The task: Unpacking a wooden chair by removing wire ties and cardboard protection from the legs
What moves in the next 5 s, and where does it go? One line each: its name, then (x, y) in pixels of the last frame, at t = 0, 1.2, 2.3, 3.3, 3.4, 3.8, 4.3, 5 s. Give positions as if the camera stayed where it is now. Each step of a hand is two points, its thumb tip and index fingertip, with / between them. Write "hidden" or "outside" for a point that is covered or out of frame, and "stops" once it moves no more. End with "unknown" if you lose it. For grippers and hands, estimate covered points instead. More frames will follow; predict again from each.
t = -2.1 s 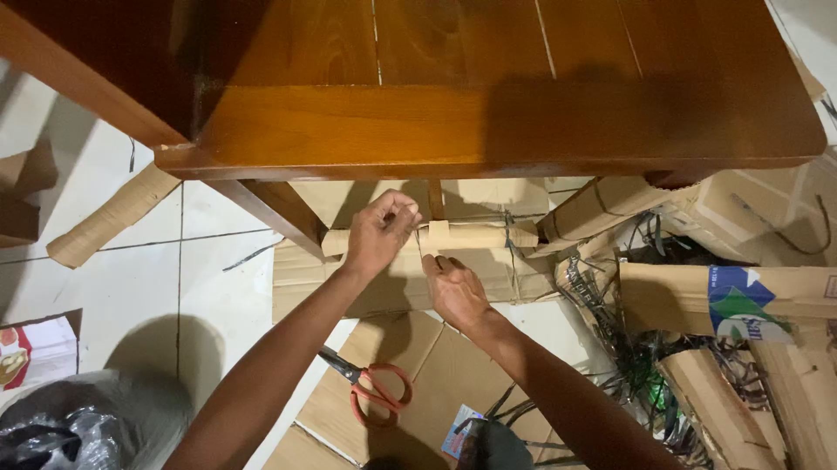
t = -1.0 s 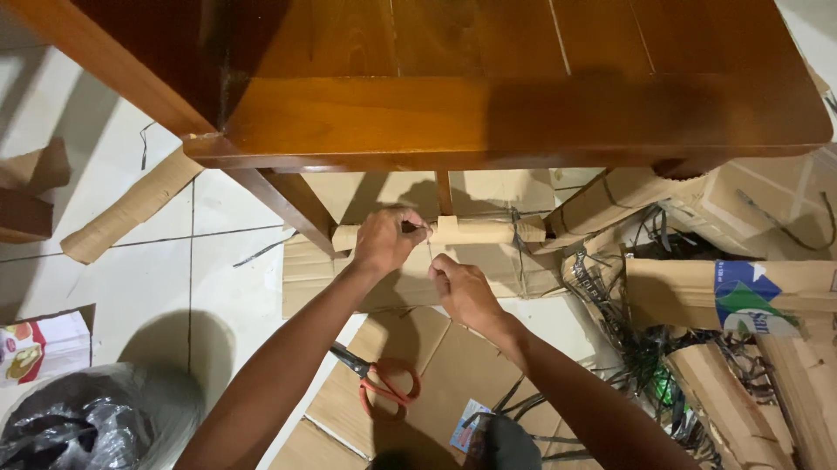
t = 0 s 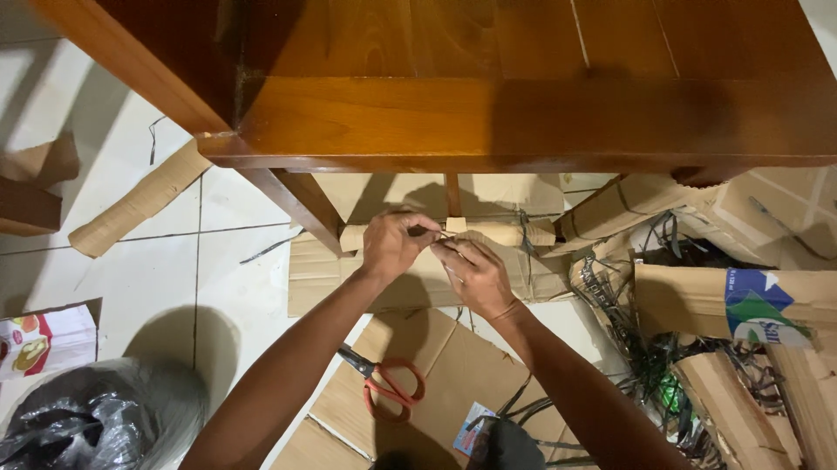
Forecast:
left hand: (436, 229)/(440, 220) (430, 236)/(430, 233) (426, 244)/(423, 240) (424, 234)/(425, 230) (421, 236)/(421, 232) (426, 236)/(427, 234) stops
right hand: (444, 254)/(434, 250) (442, 243)/(438, 240) (441, 242)/(437, 241) (446, 260)/(444, 260) (445, 259)/(444, 259) (446, 263)/(442, 257) (448, 270)/(440, 266) (460, 304)/(454, 306)

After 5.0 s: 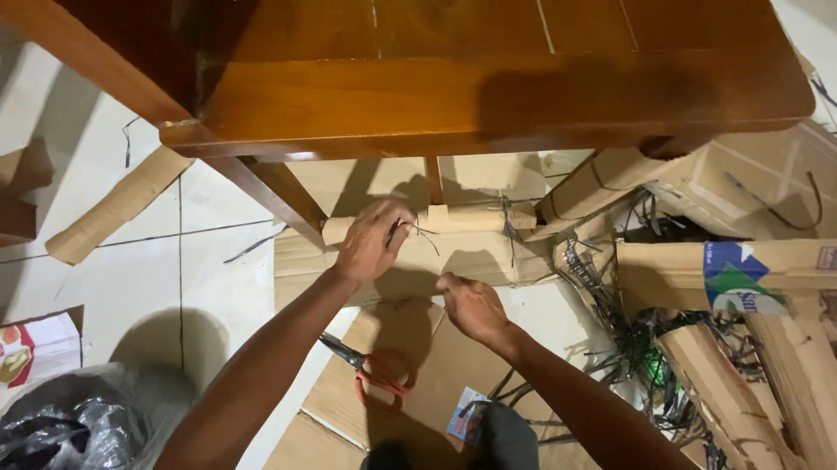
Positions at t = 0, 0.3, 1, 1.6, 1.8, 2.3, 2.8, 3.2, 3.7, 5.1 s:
black plastic tie strip: hidden hidden hidden (655, 358) (635, 355) (576, 339) (547, 320) (523, 309) (459, 288) (413, 303)
left hand: (411, 226)/(413, 220) (422, 240)/(429, 219) (554, 337)/(567, 335) (600, 344)/(605, 339) (614, 341)/(618, 334) (581, 320)/(580, 320) (557, 306)/(553, 304) (515, 317)/(513, 309) (374, 250)/(378, 229) (349, 225)/(353, 214)
right hand: (449, 289)/(443, 292) (463, 305)/(459, 310) (619, 361)/(622, 349) (669, 369)/(664, 359) (641, 358)/(642, 350) (568, 356)/(569, 358) (552, 353)/(545, 347) (529, 306)/(527, 312) (457, 280)/(454, 284) (419, 307)/(418, 306)

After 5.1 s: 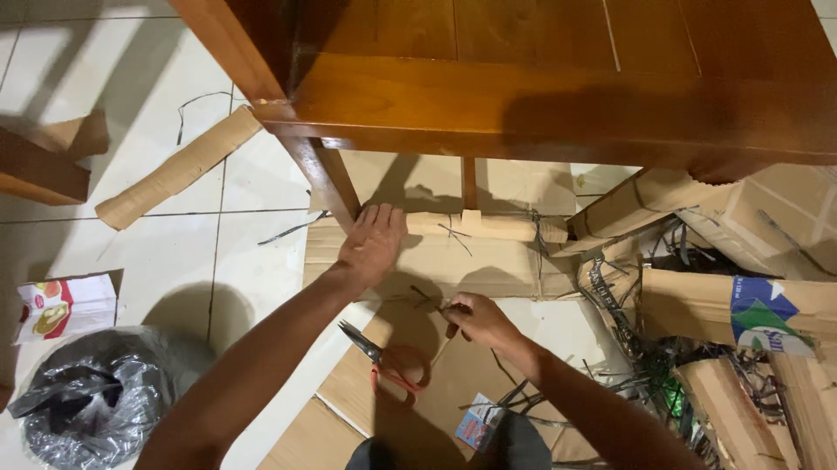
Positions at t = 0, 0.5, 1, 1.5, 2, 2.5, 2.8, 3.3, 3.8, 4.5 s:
black plastic tie strip: (441, 311) (424, 271) (392, 259) (390, 278) (386, 254) (386, 228) (383, 228) (370, 232) (374, 225) (378, 227)
left hand: (387, 228)/(391, 217) (378, 213)/(393, 192) (374, 241)/(383, 228) (381, 211)/(374, 205) (384, 232)/(390, 221) (381, 224)/(381, 223) (373, 219)/(370, 221) (360, 220)/(361, 222) (368, 223)/(372, 224) (371, 240)/(372, 243)
right hand: (446, 315)/(445, 314) (417, 263)/(414, 259) (392, 242)/(390, 246) (390, 238)/(384, 238) (387, 248)/(377, 243) (391, 240)/(389, 235) (399, 242)/(392, 240) (389, 246)/(384, 237) (395, 231)/(390, 229) (388, 211)/(386, 206)

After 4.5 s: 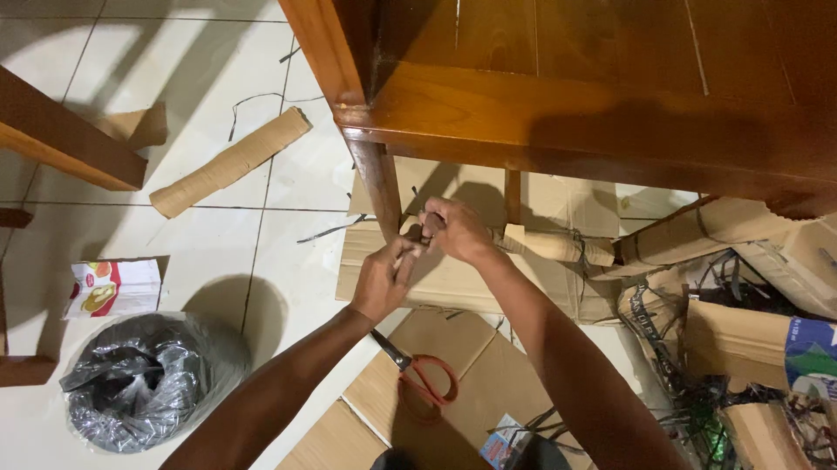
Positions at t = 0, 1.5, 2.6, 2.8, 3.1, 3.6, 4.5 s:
black plastic tie strip: (421, 238) (410, 243) (419, 233) (420, 239) (422, 233) (423, 234) (436, 257)
left hand: (416, 251)/(416, 254) (416, 249)/(417, 233) (416, 251)/(416, 223) (419, 247)/(417, 236) (415, 238)/(412, 245) (410, 223)/(417, 235) (444, 213)/(444, 224)
right hand: (430, 222)/(428, 216) (428, 252)/(415, 247) (428, 239)/(425, 238) (431, 237)/(428, 237) (432, 240)/(431, 237) (435, 256)/(431, 254) (436, 263)/(431, 265)

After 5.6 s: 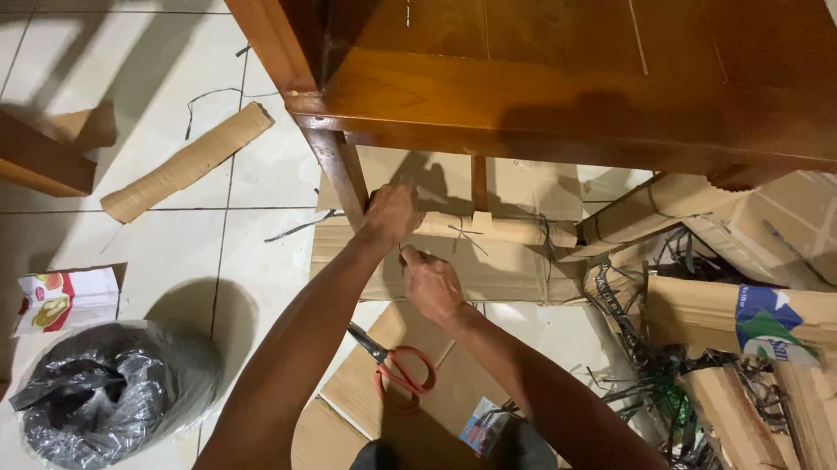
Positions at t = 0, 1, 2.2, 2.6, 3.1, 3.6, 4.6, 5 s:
black plastic tie strip: (400, 245) (398, 240) (402, 223) (399, 218) (399, 219) (399, 220) (407, 235) (406, 233)
left hand: (412, 213)/(409, 210) (387, 232)/(397, 205) (390, 230)/(390, 220) (388, 235)/(390, 220) (381, 230)/(387, 221) (391, 231)/(389, 229) (392, 220)/(395, 198) (355, 219)/(368, 227)
right hand: (412, 268)/(406, 256) (412, 259)/(403, 245) (406, 228)/(401, 221) (405, 224)/(403, 220) (401, 225)/(397, 223) (401, 223)/(400, 228) (405, 254)/(401, 254) (410, 255)/(401, 239)

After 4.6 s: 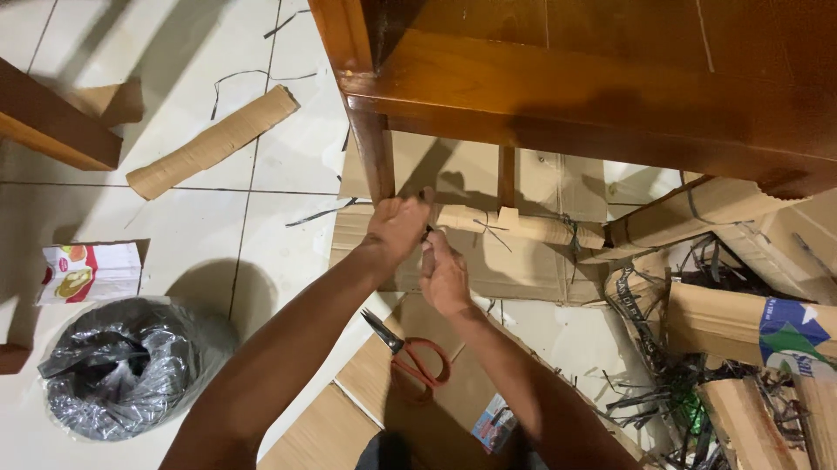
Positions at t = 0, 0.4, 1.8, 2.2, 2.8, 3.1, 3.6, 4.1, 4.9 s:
wooden chair: (536, 70) (536, 70) (536, 70) (536, 70) (536, 70) (536, 70) (536, 70) (536, 70) (570, 59)
flat cardboard sheet: (481, 266) (481, 266) (481, 266) (481, 266) (501, 265) (508, 251) (545, 218) (569, 208) (570, 227)
left hand: (414, 212)/(418, 191) (379, 209)/(391, 218) (420, 223)/(431, 211) (393, 228)/(388, 228) (391, 227)/(377, 198) (396, 221)/(387, 202) (446, 215)/(432, 204) (453, 224)/(441, 211) (441, 276)/(447, 245)
right hand: (427, 248)/(424, 247) (431, 248)/(423, 231) (481, 283)/(473, 271) (611, 262)/(625, 267) (589, 262)/(590, 258) (601, 237)/(614, 239) (625, 178)/(638, 170) (470, 207)/(490, 169) (458, 222)/(463, 214)

